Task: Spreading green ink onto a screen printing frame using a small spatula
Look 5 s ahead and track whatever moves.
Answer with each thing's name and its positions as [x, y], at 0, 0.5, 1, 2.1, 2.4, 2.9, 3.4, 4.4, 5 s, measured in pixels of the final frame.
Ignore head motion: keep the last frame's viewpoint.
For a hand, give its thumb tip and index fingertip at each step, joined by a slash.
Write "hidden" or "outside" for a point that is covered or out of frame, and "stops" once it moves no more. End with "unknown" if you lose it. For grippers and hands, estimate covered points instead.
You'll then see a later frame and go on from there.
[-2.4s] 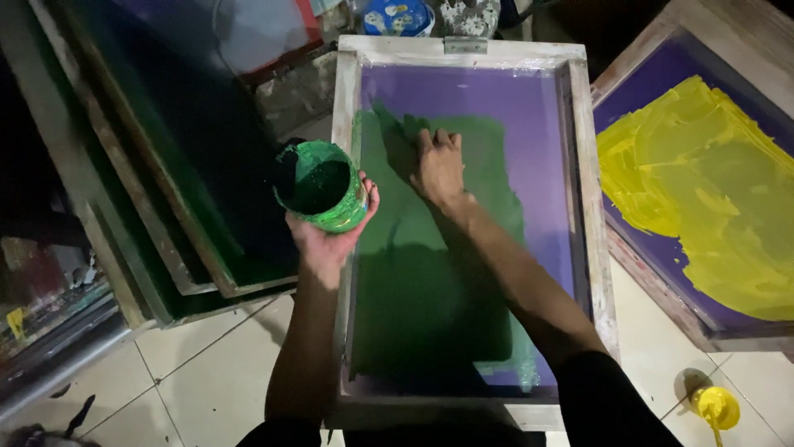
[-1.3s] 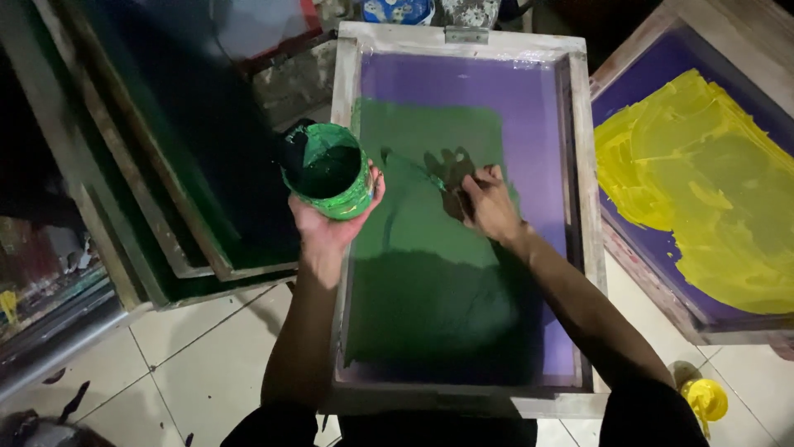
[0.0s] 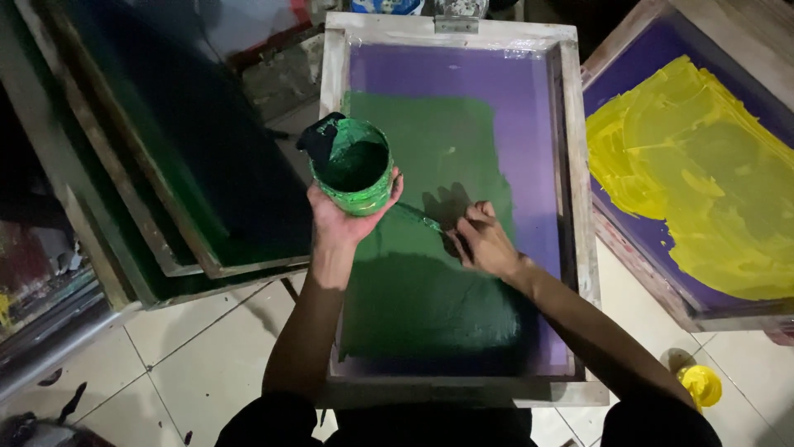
green ink tub: [354, 168] [362, 168] [416, 187] [414, 185] [404, 184] [372, 172] [379, 176] [355, 165] [347, 163]
small ink-covered spatula: [428, 222] [452, 267] [506, 189] [481, 214] [522, 230] [511, 232] [497, 247] [475, 257] [450, 263]
left hand: [322, 156]/[365, 156] [334, 156]/[370, 159] [388, 169]/[407, 172] [376, 171]/[395, 174] [364, 170]/[384, 171] [333, 171]/[363, 160] [345, 174]/[367, 163] [326, 158]/[352, 148] [314, 157]/[353, 149]
right hand: [452, 231]/[465, 239] [493, 273]/[486, 264] [541, 233]/[548, 227] [520, 238]/[525, 242] [557, 248]/[558, 248] [536, 290]/[545, 256] [521, 304]/[530, 280] [515, 283]/[513, 257] [483, 264]/[492, 271]

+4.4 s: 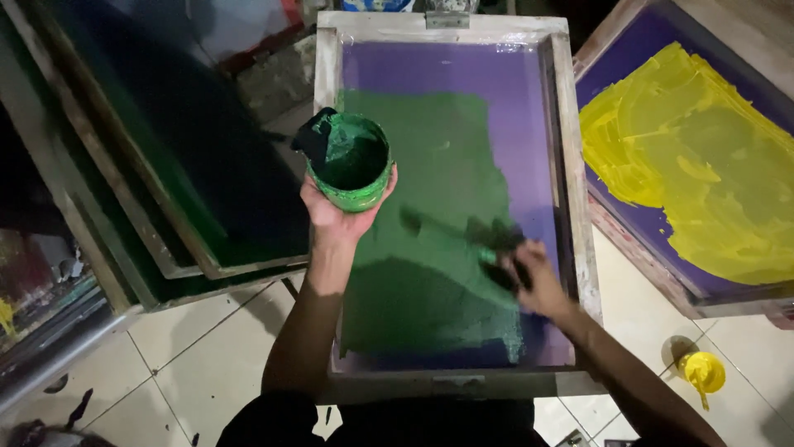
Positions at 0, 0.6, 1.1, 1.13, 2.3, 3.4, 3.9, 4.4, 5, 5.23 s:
green ink tub: [350, 161] [342, 160] [413, 148] [415, 147] [343, 123] [321, 121] [324, 123] [331, 128] stops
small ink-covered spatula: [474, 251] [449, 257] [446, 191] [447, 194] [406, 203] [385, 206] [382, 245] [435, 185] [409, 249] [418, 297]
left hand: [320, 155]/[346, 144] [309, 154]/[348, 146] [377, 148]/[412, 133] [380, 147]/[414, 131] [311, 127]/[352, 117] [288, 129]/[338, 116] [296, 129]/[344, 119] [304, 131]/[348, 122] [304, 132]/[354, 124] [303, 129]/[354, 124]
right hand: [514, 275]/[511, 250] [482, 257]/[490, 263] [454, 219]/[449, 187] [453, 222]/[447, 191] [436, 220]/[440, 216] [410, 227]/[408, 223] [410, 251]/[398, 252] [470, 228]/[463, 201] [449, 264]/[447, 265] [450, 300]/[463, 292]

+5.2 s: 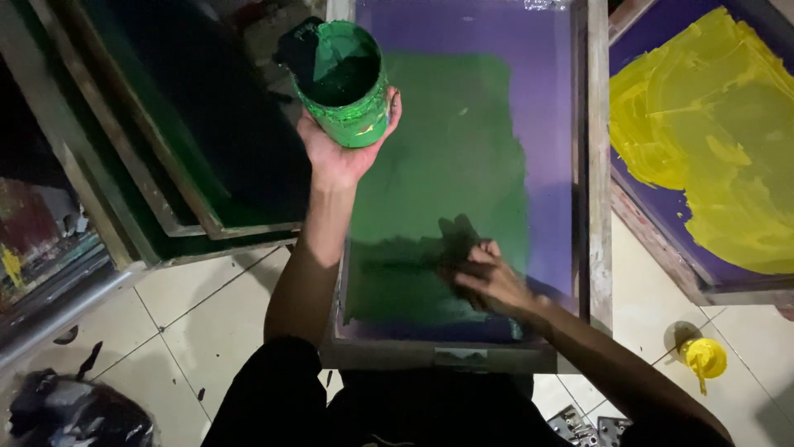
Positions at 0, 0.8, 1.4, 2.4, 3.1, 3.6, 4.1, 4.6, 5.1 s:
green ink tub: [341, 83] [351, 90] [349, 90] [353, 92] [363, 95] [369, 98] stops
small ink-covered spatula: [422, 268] [462, 249] [455, 236] [481, 236] [479, 237] [552, 171] [517, 190] [547, 162] [538, 155]
left hand: [307, 84]/[363, 81] [319, 88]/[367, 84] [317, 90]/[364, 83] [318, 91]/[370, 86] [332, 93]/[381, 88] [343, 98]/[391, 92] stops
right hand: [455, 273]/[468, 265] [498, 286]/[495, 270] [487, 257]/[489, 260] [510, 263]/[515, 258] [512, 288]/[509, 263] [561, 231]/[575, 201] [541, 241]/[547, 217] [548, 217]/[566, 180] [543, 208]/[560, 169]

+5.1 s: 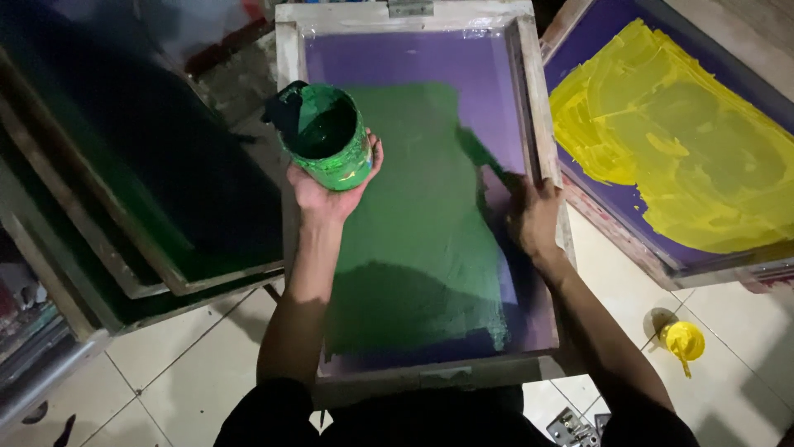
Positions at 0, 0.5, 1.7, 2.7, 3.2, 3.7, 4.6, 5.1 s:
green ink tub: [328, 137] [320, 134] [333, 135] [332, 138] [328, 137] [330, 138] [367, 157] [417, 178]
small ink-covered spatula: [496, 169] [509, 218] [486, 305] [471, 309] [470, 238] [440, 303] [520, 211] [465, 205]
left hand: [295, 138]/[346, 125] [286, 138]/[342, 125] [305, 139]/[357, 128] [305, 138]/[352, 128] [298, 140]/[350, 128] [299, 140]/[351, 129] [334, 155]/[374, 149] [363, 170]/[391, 157]
right hand: [508, 218]/[518, 180] [530, 270]/[539, 235] [531, 328]/[533, 310] [511, 322]/[509, 303] [495, 297]/[507, 259] [482, 309]/[485, 316] [555, 242]/[551, 238] [517, 249]/[516, 244]

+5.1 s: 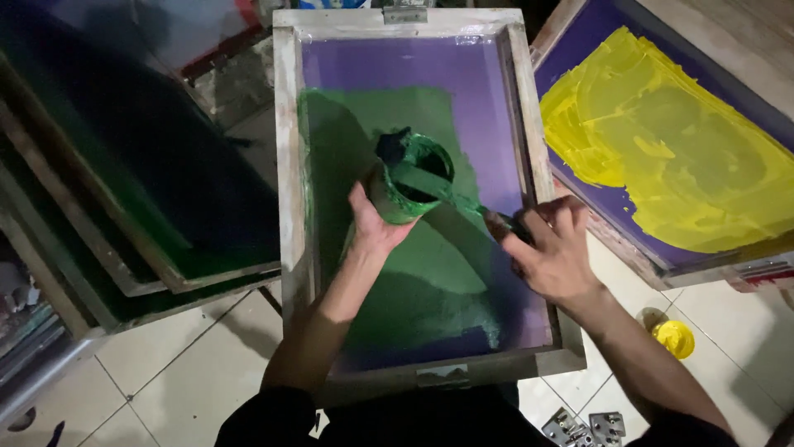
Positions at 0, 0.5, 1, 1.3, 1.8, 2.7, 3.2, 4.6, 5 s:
green ink tub: [413, 178] [406, 180] [399, 180] [374, 169] [370, 170] [375, 172] [372, 173] [361, 187] [366, 181]
small ink-covered spatula: [462, 202] [535, 194] [490, 207] [538, 291] [554, 325] [485, 327] [521, 332] [513, 323] [475, 326]
left hand: [360, 170]/[388, 157] [363, 171]/[391, 157] [350, 170]/[386, 153] [334, 166]/[365, 152] [333, 167]/[365, 151] [338, 168]/[358, 162] [335, 167]/[366, 151] [326, 176]/[358, 170] [331, 179]/[359, 169]
right hand: [513, 244]/[511, 240] [610, 224]/[604, 231] [531, 228]/[530, 230] [574, 307]/[568, 308] [595, 349]/[586, 326] [518, 345]/[525, 346] [558, 354]/[544, 335] [548, 338]/[559, 350] [506, 355]/[513, 348]

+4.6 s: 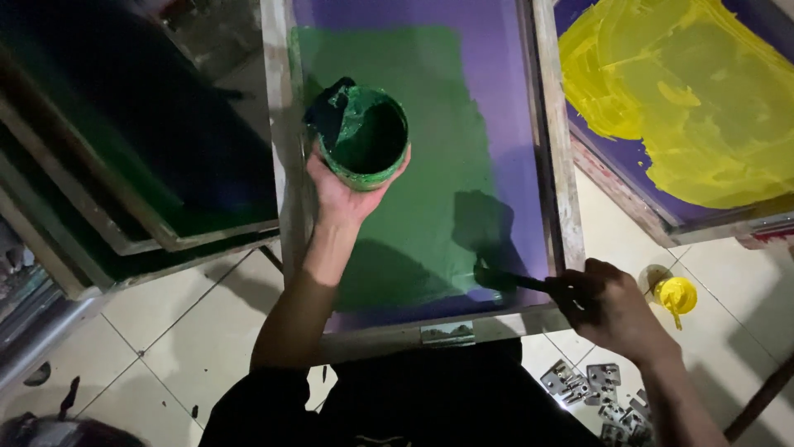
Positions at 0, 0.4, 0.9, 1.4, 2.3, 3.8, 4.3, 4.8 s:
green ink tub: [363, 138] [369, 132] [353, 126] [314, 136] [323, 136] [314, 127] [313, 132] [324, 128]
small ink-covered spatula: [525, 282] [484, 285] [518, 288] [444, 288] [417, 297] [391, 259] [479, 219] [456, 248]
left hand: [325, 126]/[360, 118] [331, 128]/[361, 118] [310, 129]/[349, 104] [270, 143]/[313, 116] [280, 141]/[322, 116] [274, 124]/[310, 112] [276, 126]/[314, 115] [283, 123]/[323, 114]
right hand: [561, 297]/[572, 308] [515, 313]/[523, 307] [554, 301]/[546, 292] [485, 320]/[463, 292] [444, 317]/[429, 308] [421, 266]/[432, 272] [509, 274]/[518, 227] [499, 294]/[493, 263]

